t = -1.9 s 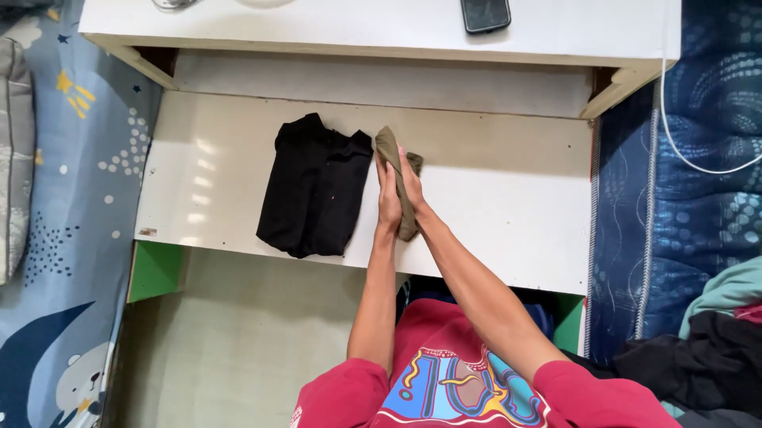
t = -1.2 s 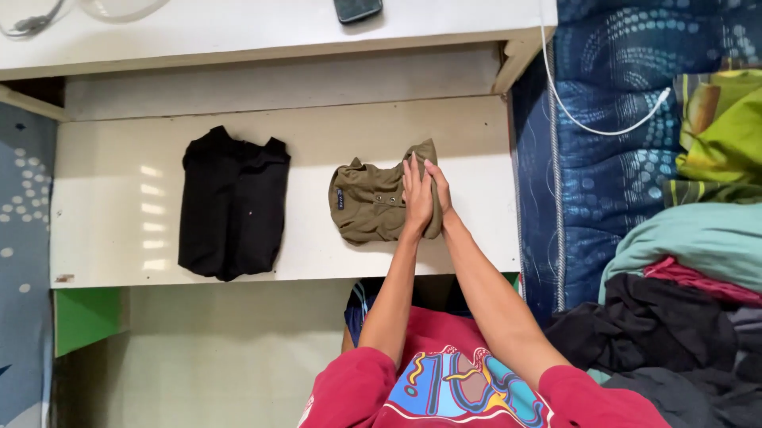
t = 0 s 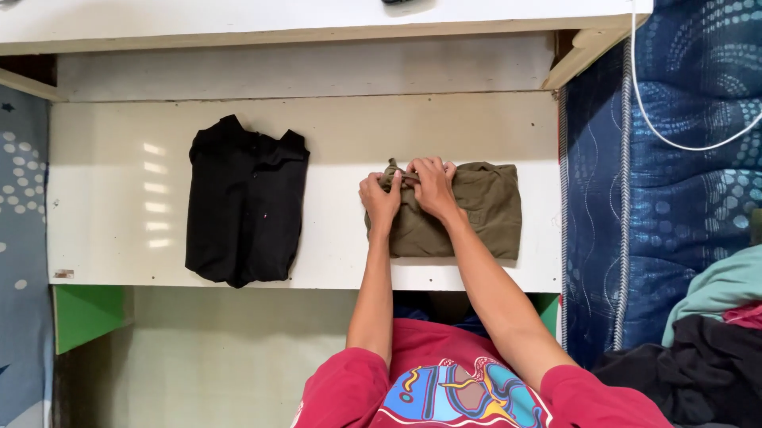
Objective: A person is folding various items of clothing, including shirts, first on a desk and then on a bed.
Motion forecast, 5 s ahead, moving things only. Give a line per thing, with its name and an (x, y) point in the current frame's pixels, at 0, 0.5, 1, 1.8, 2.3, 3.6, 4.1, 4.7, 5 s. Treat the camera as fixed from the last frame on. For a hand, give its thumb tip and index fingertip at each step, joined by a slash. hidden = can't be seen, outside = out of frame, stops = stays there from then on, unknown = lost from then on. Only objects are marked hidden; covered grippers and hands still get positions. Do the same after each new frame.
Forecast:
olive green buttoned shirt: (446, 212) (451, 210) (447, 205) (444, 207) (436, 210) (427, 210) (426, 215) (423, 257) (414, 314)
left hand: (398, 173)/(384, 178) (385, 182)/(372, 181) (398, 205)/(383, 213) (384, 216)/(366, 204) (454, 213)/(451, 200) (424, 237)/(441, 226) (437, 263)/(419, 253) (423, 288)/(406, 283) (395, 316)/(379, 316)
right hand: (409, 179)/(411, 176) (400, 187)/(404, 172) (404, 211)/(403, 199) (423, 208)/(425, 194) (461, 196)/(462, 177) (467, 218)/(478, 223) (453, 243)/(475, 248) (438, 293)/(463, 290) (423, 331)/(460, 324)

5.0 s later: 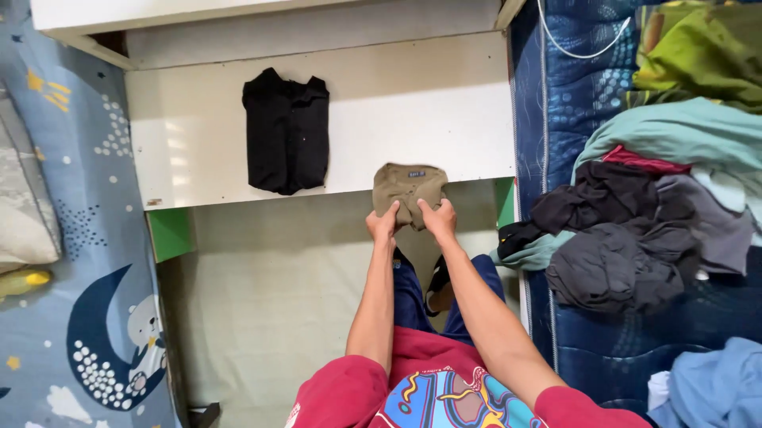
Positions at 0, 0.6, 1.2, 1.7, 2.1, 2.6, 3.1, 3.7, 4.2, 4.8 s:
olive green buttoned shirt: (410, 193) (369, 200) (305, 153) (266, 91) (299, 134) (290, 133) (284, 136) stops
left hand: (397, 203)/(387, 208) (351, 201)/(338, 213) (285, 147)/(275, 153) (243, 103)/(237, 108) (282, 184)/(270, 186) (297, 185)/(301, 181) (351, 180)/(353, 178) (475, 212)/(479, 216) (553, 251)/(547, 250) (565, 244)/(556, 242)
right hand: (416, 202)/(441, 203) (378, 195)/(407, 193) (311, 146)/(345, 152) (278, 101)/(308, 104) (316, 172)/(339, 164) (319, 186)/(334, 184) (353, 186)/(360, 185) (470, 221)/(473, 218) (541, 260)/(540, 256) (565, 250)/(563, 246)

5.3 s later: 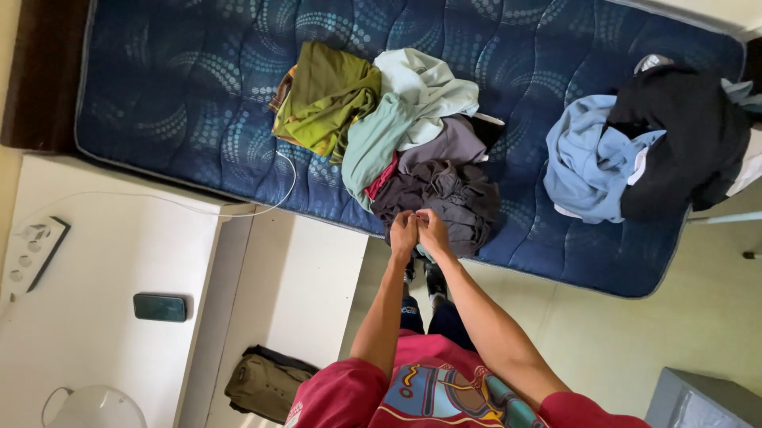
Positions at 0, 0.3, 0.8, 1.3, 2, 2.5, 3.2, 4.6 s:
dark grey garment: (460, 208) (460, 208) (460, 208) (460, 208) (460, 208) (460, 208) (460, 208) (447, 197)
crimson red garment: (382, 177) (382, 177) (382, 177) (382, 177) (384, 169) (370, 167) (379, 184) (375, 172)
left hand: (413, 214)/(412, 212) (413, 206)/(411, 205) (410, 196)/(404, 193) (408, 187)/(401, 182) (385, 177)/(359, 176) (361, 178)/(353, 176) (349, 179)/(343, 182) (405, 180)/(402, 173)
right hand: (416, 217)/(415, 213) (416, 210)/(416, 204) (413, 198)/(415, 191) (410, 192)/(411, 183) (390, 177)/(399, 157) (371, 177)/(374, 177) (372, 167)/(379, 175) (414, 161)/(415, 151)

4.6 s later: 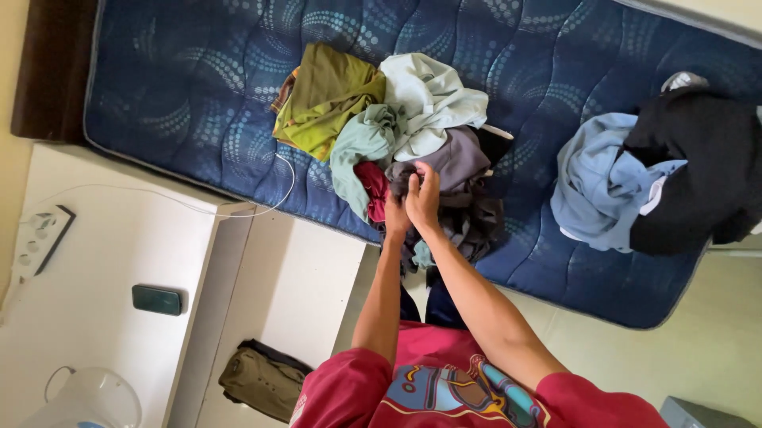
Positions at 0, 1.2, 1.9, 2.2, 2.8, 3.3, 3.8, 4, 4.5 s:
dark grey garment: (446, 214) (421, 176) (409, 190) (414, 193) (412, 202) (405, 198) (400, 200) (413, 206) (404, 195)
left hand: (404, 192)/(403, 184) (415, 168)/(406, 160) (395, 184)/(391, 171) (388, 184)/(397, 176) (419, 206)/(399, 198) (373, 186)/(379, 183) (395, 198)/(341, 173) (414, 201)/(406, 195) (376, 181)/(372, 180)
right hand: (414, 174)/(416, 164) (435, 160)/(436, 155) (430, 164)/(425, 165) (447, 170)/(437, 166) (407, 181)/(415, 176) (413, 193)/(435, 179) (430, 178)/(423, 178) (409, 181)/(414, 176) (419, 183)/(416, 192)

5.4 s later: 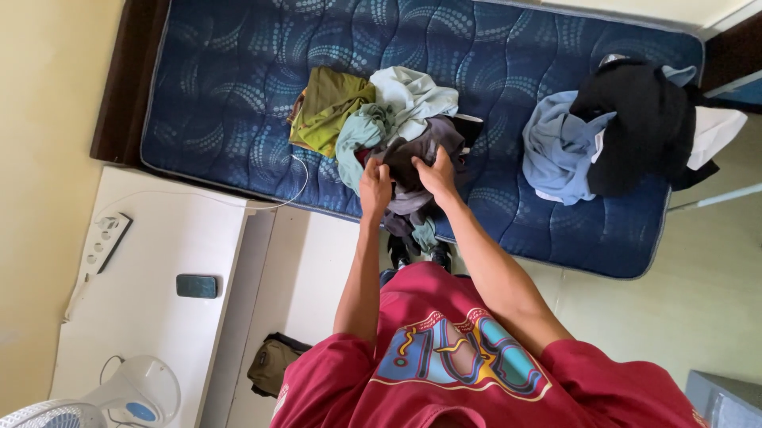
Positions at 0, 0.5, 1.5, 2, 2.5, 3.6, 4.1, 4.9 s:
dark grey garment: (407, 166) (402, 172) (398, 178) (395, 184) (400, 187) (379, 191) (381, 188) (356, 252)
left hand: (383, 171)/(387, 171) (385, 152)/(389, 152) (381, 149)/(388, 148) (403, 173)/(384, 156) (394, 162)/(392, 170) (356, 169)/(363, 176) (336, 179)/(345, 186) (318, 276)/(309, 275)
right hand: (413, 154)/(426, 149) (399, 160)/(401, 157) (397, 176)/(405, 153) (409, 145)/(406, 158) (405, 148)/(416, 146) (355, 178)/(363, 186) (367, 207)/(365, 192) (349, 251)/(338, 249)

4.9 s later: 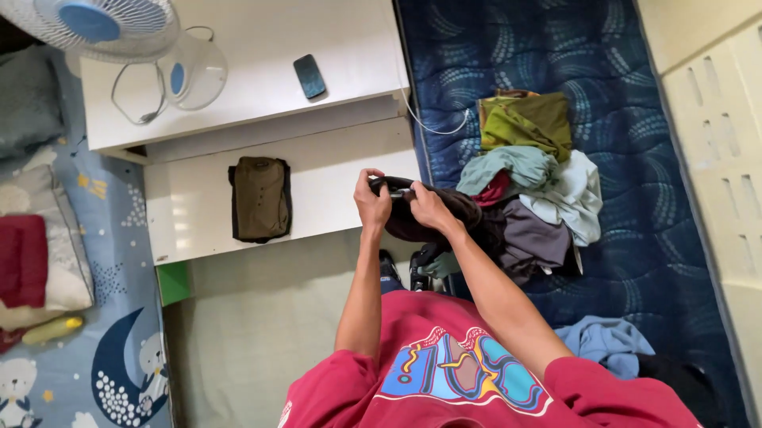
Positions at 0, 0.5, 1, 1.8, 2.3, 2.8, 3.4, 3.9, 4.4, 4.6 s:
dark grey garment: (417, 209) (338, 210) (319, 193) (325, 173) (329, 175) (319, 186) (337, 193) (345, 195) (347, 186) (349, 186)
left hand: (382, 184)/(381, 175) (318, 180)/(313, 180) (315, 201)/(303, 181) (339, 201)/(339, 190) (307, 169)/(311, 164) (330, 185)/(323, 174) (331, 201)/(327, 195) (339, 198)/(333, 191) (343, 188)/(347, 189) (340, 190)/(343, 190)
right hand: (413, 202)/(410, 191) (350, 208)/(358, 215) (321, 172)/(329, 187) (323, 166)/(332, 148) (311, 167)/(312, 159) (345, 179)/(341, 175) (334, 192)/(341, 191) (338, 186)/(343, 196) (344, 187)/(347, 183) (349, 197)/(363, 190)

